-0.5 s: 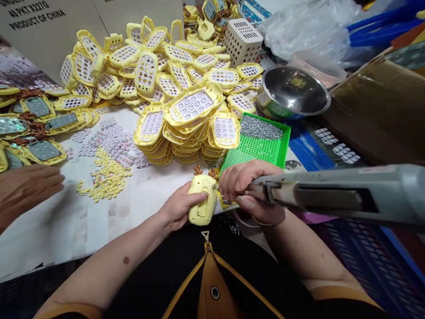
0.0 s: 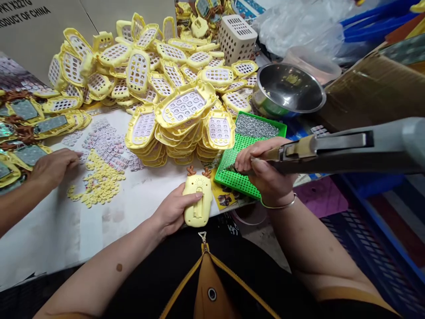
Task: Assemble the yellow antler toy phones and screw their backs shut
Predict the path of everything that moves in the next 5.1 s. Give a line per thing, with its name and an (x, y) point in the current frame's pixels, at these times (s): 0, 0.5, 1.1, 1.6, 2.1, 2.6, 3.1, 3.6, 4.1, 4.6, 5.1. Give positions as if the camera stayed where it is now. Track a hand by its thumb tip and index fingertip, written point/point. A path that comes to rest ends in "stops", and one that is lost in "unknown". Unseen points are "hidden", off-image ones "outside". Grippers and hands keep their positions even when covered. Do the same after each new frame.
grey electric screwdriver: (332, 152) (328, 157) (286, 193) (254, 196) (257, 197) (255, 193) (254, 187) (268, 179) (311, 178) (289, 209) (289, 216)
yellow antler toy phone: (197, 200) (197, 201) (198, 205) (197, 204) (197, 204) (198, 206) (197, 205) (192, 200) (197, 198) (196, 221) (196, 220)
left hand: (205, 195)/(204, 183) (205, 193)/(204, 184) (209, 195)/(207, 185) (205, 192)/(206, 186) (205, 193)/(205, 187) (201, 191)/(205, 186) (201, 189)/(205, 184) (199, 198)/(190, 176) (200, 210)/(194, 180) (208, 212)/(208, 201) (207, 213)/(208, 202)
right hand: (250, 164)/(252, 155) (259, 173)/(258, 161) (226, 208)/(222, 191) (229, 211)/(221, 191) (222, 212)/(213, 192) (232, 218)/(220, 199) (243, 210)/(230, 197) (257, 163)/(245, 163) unknown

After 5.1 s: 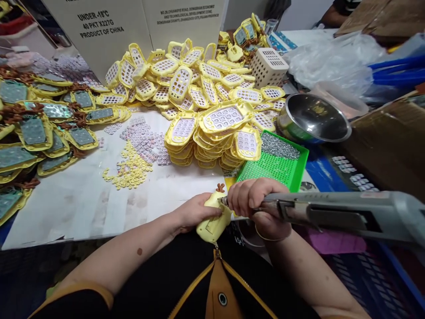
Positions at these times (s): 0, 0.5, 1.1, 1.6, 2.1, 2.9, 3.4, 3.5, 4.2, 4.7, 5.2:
grey electric screwdriver: (325, 211) (382, 183) (350, 174) (343, 170) (343, 173) (355, 252) (347, 246) (335, 239) (406, 182) (335, 169) (376, 222)
yellow antler toy phone: (214, 217) (212, 199) (211, 194) stops
left hand: (228, 212)/(226, 203) (218, 192)/(214, 179) (217, 190)/(212, 176) (216, 190)/(211, 176) (215, 190)/(211, 175) (214, 190)/(209, 178) (216, 190)/(210, 177) (216, 190)/(210, 177) (219, 190)/(212, 174) (219, 189)/(211, 174) (217, 189)/(214, 183)
right hand: (248, 220)/(252, 209) (304, 181)/(300, 176) (275, 172)/(277, 167) (276, 172)/(278, 168) (279, 173)/(278, 168) (311, 269)/(295, 243) (266, 251)/(266, 234) (254, 246)/(259, 232) (316, 180)/(311, 175) (273, 167)/(273, 163) (325, 226)/(314, 208)

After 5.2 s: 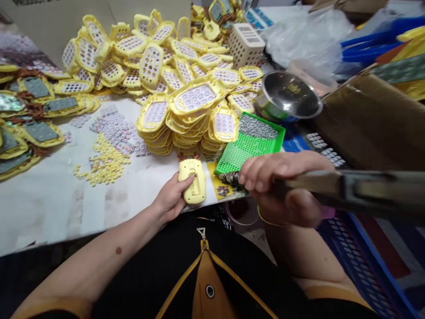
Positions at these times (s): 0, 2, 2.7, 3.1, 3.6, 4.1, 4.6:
yellow antler toy phone: (192, 181) (149, 213) (152, 181) (146, 188) outside hidden hidden
yellow antler phone back with circuit board: (61, 105) (61, 105) (61, 105) (61, 105) (61, 105) (61, 105) (71, 122)
left hand: (196, 177)/(195, 171) (128, 175)/(153, 201) (144, 183)/(147, 168) (147, 183)/(143, 172) outside (51, 143)/(36, 126) (67, 133)/(53, 111)

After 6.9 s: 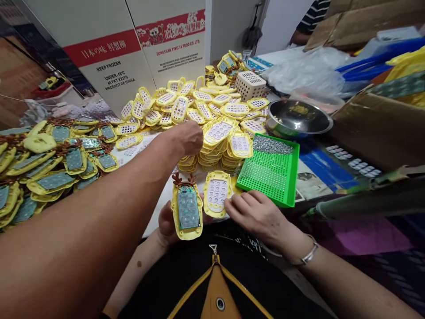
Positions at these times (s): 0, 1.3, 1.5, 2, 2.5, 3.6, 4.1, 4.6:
yellow antler phone back with circuit board: (188, 210) (196, 200) (203, 203) (209, 200) (215, 215) (201, 196) (206, 190) (208, 187)
yellow phone front shell with keypad: (217, 194) (216, 202) (209, 205) (212, 202) (218, 218) (199, 195) (207, 187) (211, 183)
left hand: (177, 193)/(203, 190) (194, 201)/(199, 191) (206, 205)/(203, 190) (215, 210)/(208, 186) (205, 199)/(207, 186) (204, 199)/(200, 191) (203, 189)/(201, 183) (204, 191)/(205, 179)
right hand: (235, 204)/(227, 204) (222, 207)/(209, 189) (211, 214)/(200, 188) (211, 217)/(200, 184) (227, 226)/(200, 215) (208, 201)/(200, 191) (208, 196)/(204, 192) (214, 191)/(210, 186)

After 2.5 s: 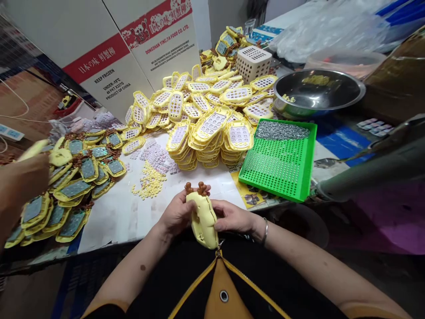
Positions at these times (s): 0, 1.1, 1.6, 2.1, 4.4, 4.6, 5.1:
grey electric screwdriver: (372, 175) (372, 175) (372, 175) (372, 175) outside (421, 110) (352, 131)
yellow antler phone back with circuit board: (202, 219) (192, 200) (201, 191) (206, 186) (223, 194) stops
yellow phone front shell with keypad: (212, 220) (193, 196) (202, 186) (207, 182) hidden hidden hidden
left hand: (195, 201)/(202, 186) (196, 201)/(194, 192) (195, 191)/(196, 183) (199, 191)/(200, 179) (221, 187)/(225, 178) (225, 187)/(227, 179) (227, 184)/(229, 181)
right hand: (216, 229)/(195, 216) (202, 203)/(192, 193) (203, 197)/(202, 191) (211, 191)/(208, 185) (420, 167)/(357, 163) (345, 141)/(312, 130) (262, 147)/(261, 135)

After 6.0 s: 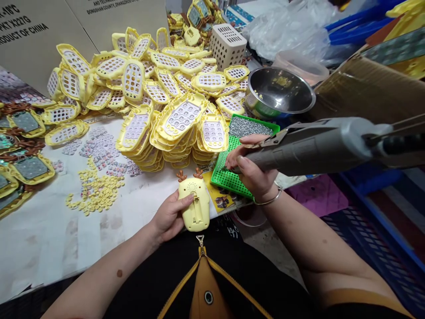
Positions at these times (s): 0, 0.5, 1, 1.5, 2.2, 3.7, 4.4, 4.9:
grey electric screwdriver: (309, 149) (335, 210) (308, 186) (332, 215) (299, 144) (282, 190) (310, 148) (297, 146)
yellow antler phone back with circuit board: (194, 204) (196, 207) (197, 209) (198, 210) (197, 208) (195, 215) (192, 200) (192, 199)
left hand: (197, 196)/(199, 186) (202, 199)/(201, 187) (205, 199)/(202, 188) (205, 200)/(204, 189) (205, 199)/(203, 188) (206, 204)/(206, 194) (194, 189)/(193, 180) (192, 188)/(192, 179)
right hand: (237, 158)/(238, 142) (263, 210)/(267, 180) (214, 199)/(216, 187) (235, 219)/(236, 201) (233, 159)/(235, 146) (190, 214)/(199, 203) (238, 159)/(243, 145) (235, 157)/(240, 146)

